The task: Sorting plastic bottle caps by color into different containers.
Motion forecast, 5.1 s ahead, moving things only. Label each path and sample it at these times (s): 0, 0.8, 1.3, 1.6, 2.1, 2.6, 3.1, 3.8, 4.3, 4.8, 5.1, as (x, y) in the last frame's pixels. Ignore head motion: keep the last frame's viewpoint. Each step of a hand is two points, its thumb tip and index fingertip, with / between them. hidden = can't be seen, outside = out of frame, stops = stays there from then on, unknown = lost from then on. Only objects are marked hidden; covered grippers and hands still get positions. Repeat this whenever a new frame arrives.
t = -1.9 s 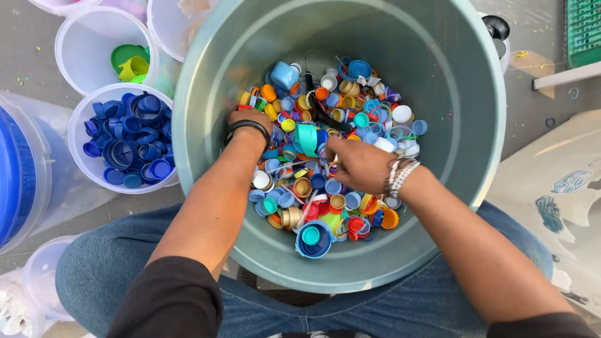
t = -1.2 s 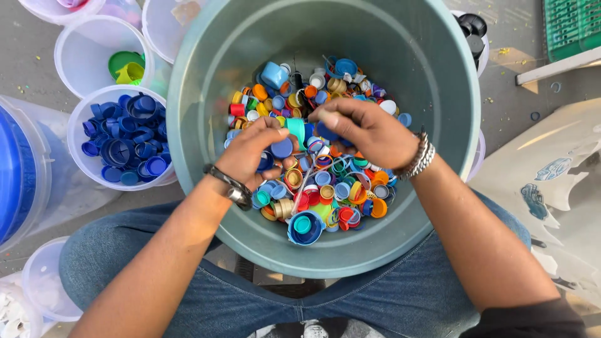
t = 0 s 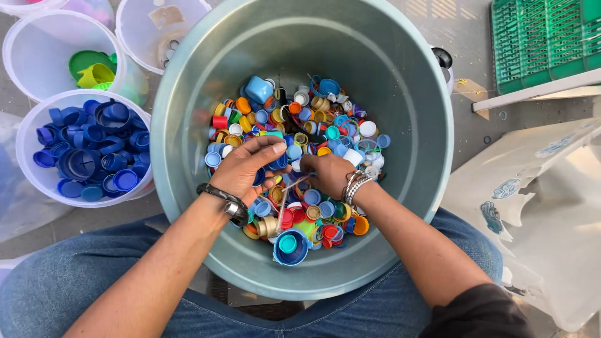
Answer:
handful of dark blue caps: (270, 161) (266, 152) (253, 144) (250, 145) (282, 161) (223, 128) (203, 124) (208, 123) outside (69, 150) hidden
left hand: (278, 146)/(280, 142) (282, 144)/(285, 143) (269, 136)/(270, 131) (271, 136)/(272, 132) (304, 178)/(306, 137) (225, 110)/(228, 97) (185, 101)/(202, 77) (197, 106)/(204, 83) (34, 142)/(16, 120) (80, 166)/(70, 143) (56, 137)/(26, 97)
right hand: (310, 179)/(308, 167) (328, 169)/(323, 167) (301, 204)/(293, 188) (297, 197)/(295, 180) (309, 150)/(301, 145) (258, 197)/(241, 193) (243, 182)/(239, 170) (258, 119)/(260, 115) (270, 86)/(276, 82) (89, 170)/(88, 140) (258, 129)/(252, 80)

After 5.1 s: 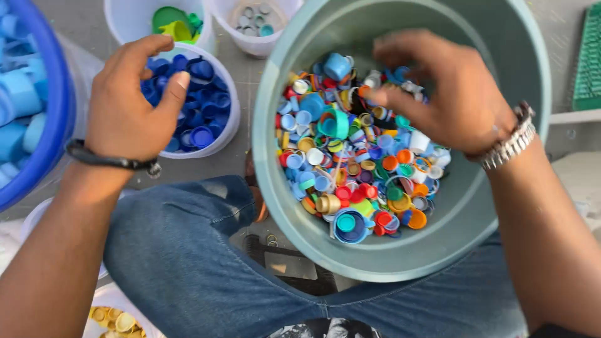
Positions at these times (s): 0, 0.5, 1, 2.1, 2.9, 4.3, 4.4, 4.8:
large gray-green tub: (401, 122) (398, 137) (399, 138) (414, 126) (451, 145) stops
handful of dark blue caps: hidden hidden hidden hidden hidden (391, 155) (373, 162) (347, 168)
left hand: (185, 78)/(168, 37) (296, 92)/(277, 54) (287, 82)/(280, 72) (335, 139)/(339, 98) (397, 237)/(415, 233) (356, 138)/(363, 148) (368, 144)/(377, 156) (354, 159)/(363, 151)
right hand: (374, 97)/(379, 47) (419, 159)/(421, 140) (340, 142)/(348, 130) (555, 120)/(582, 102) (430, 188)/(428, 177) (386, 170)/(391, 147) (379, 183)/(386, 162) (449, 137)/(442, 121)

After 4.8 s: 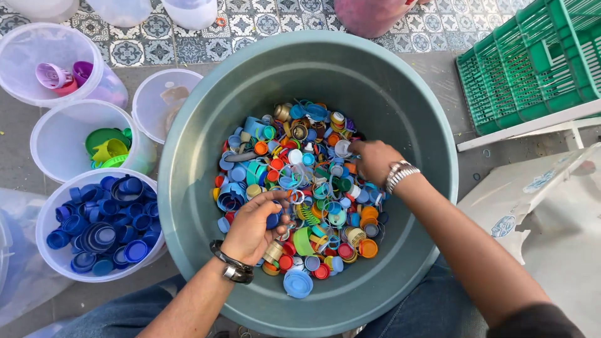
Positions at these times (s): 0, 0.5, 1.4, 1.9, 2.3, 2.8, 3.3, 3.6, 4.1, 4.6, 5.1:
handful of dark blue caps: (274, 218) (298, 215) (280, 218) (276, 209) (274, 213) (299, 209) (284, 212) (272, 208) (275, 205) (241, 176) (278, 235)
left hand: (278, 207)/(285, 197) (281, 203)/(286, 197) (280, 196)/(294, 199) (277, 188)/(282, 199) (280, 191)/(280, 192) (312, 214)/(318, 203) (302, 213)/(308, 212) (287, 192)/(290, 198) (289, 196)/(293, 190) (241, 164)/(243, 146) (267, 206)/(290, 207)
right hand: (360, 162)/(351, 150) (360, 161)/(357, 148) (330, 154)/(321, 144) (311, 172)/(305, 146) (336, 193)/(330, 178) (328, 219)/(318, 192) (323, 208)/(319, 186) (323, 214)/(315, 190) (309, 211)/(305, 203) (313, 221)/(304, 206) (289, 236)/(288, 203)

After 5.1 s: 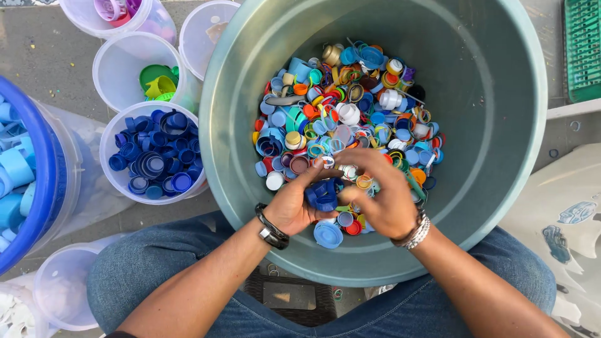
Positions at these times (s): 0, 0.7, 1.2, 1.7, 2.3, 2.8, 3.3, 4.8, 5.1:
handful of dark blue caps: (321, 195) (331, 231) (145, 136) hidden hidden hidden hidden hidden hidden
large dark blue cap: (269, 146) (269, 146) (269, 146) (279, 143) (371, 138) (280, 154) (140, 137) (148, 138) (148, 138)
royal blue cap: hidden hidden hidden hidden (400, 131) (368, 147) (211, 156) (173, 153) (173, 153)
left hand: (314, 165)/(337, 170) (339, 223)/(351, 212) (159, 143)/(146, 128) (192, 111)/(191, 91) (281, 168)/(287, 119) (296, 168)/(296, 130) (153, 153)/(137, 125) (375, 149)/(381, 126) (376, 167)/(379, 145)
right hand: (337, 195)/(341, 161) (311, 144)/(312, 123) (314, 140)/(316, 122) (278, 144)/(286, 130) (380, 133)/(383, 121) (343, 150)/(347, 133) (187, 179)/(192, 148) (421, 134)/(419, 126) (389, 159)/(384, 154)

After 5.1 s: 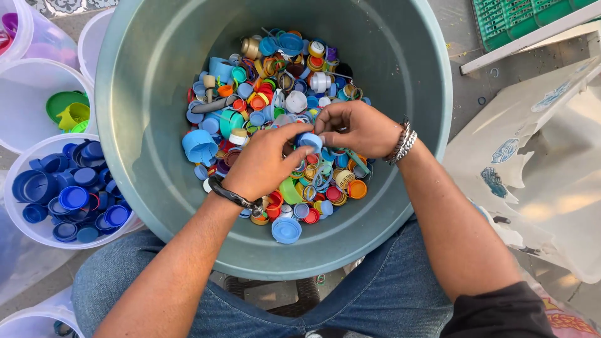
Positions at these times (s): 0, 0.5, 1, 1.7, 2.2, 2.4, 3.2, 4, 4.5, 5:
handful of light and dark blue caps: (309, 143) (283, 145) (284, 135) (272, 92) (256, 98) (232, 86) (261, 106) (220, 101) (214, 97) (250, 101)
left hand: (310, 154)/(309, 129) (278, 154)/(280, 142) (285, 141)/(285, 137) (287, 93)/(268, 87) (266, 100)/(256, 89) (245, 80)/(234, 74) (297, 113)/(268, 100) (225, 82)/(226, 89) (189, 59)/(224, 82) (248, 81)/(258, 85)
right hand: (322, 142)/(317, 137) (355, 86)/(348, 81) (317, 93)/(313, 78) (292, 98)/(292, 90) (330, 103)/(333, 87) (332, 101)/(336, 87) (319, 91)/(319, 114) (316, 83)/(317, 67) (306, 106)/(303, 97) (278, 121)/(272, 93)

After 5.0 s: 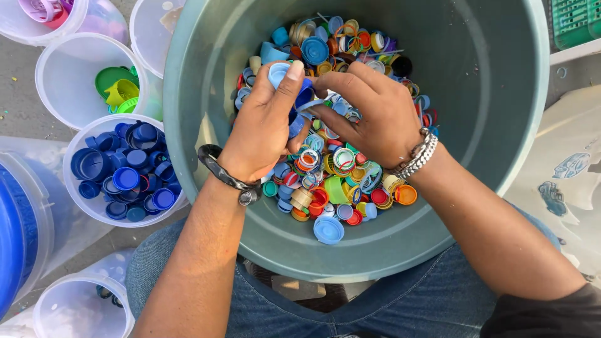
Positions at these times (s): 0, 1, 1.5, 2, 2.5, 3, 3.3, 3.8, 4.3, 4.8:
handful of light and dark blue caps: (293, 92) (231, 82) (231, 79) (245, 89) (251, 93) (254, 97) (254, 96) (275, 99) (304, 114) (281, 98)
left hand: (293, 72)/(301, 75) (199, 55)/(231, 42) (197, 55)/(225, 44) (220, 64)/(245, 59) (245, 76)/(249, 63) (236, 57)/(253, 76) (237, 52)/(253, 71) (254, 60)/(280, 81) (297, 83)/(317, 95) (271, 60)/(281, 71)
right hand: (321, 114)/(318, 85) (290, 146)/(285, 119) (384, 55)/(387, 38) (373, 67)/(372, 56) (360, 71)/(365, 62) (340, 72)/(348, 58) (338, 72)/(330, 56) (354, 65)/(367, 59) (362, 103)/(358, 95) (359, 77)/(358, 60)

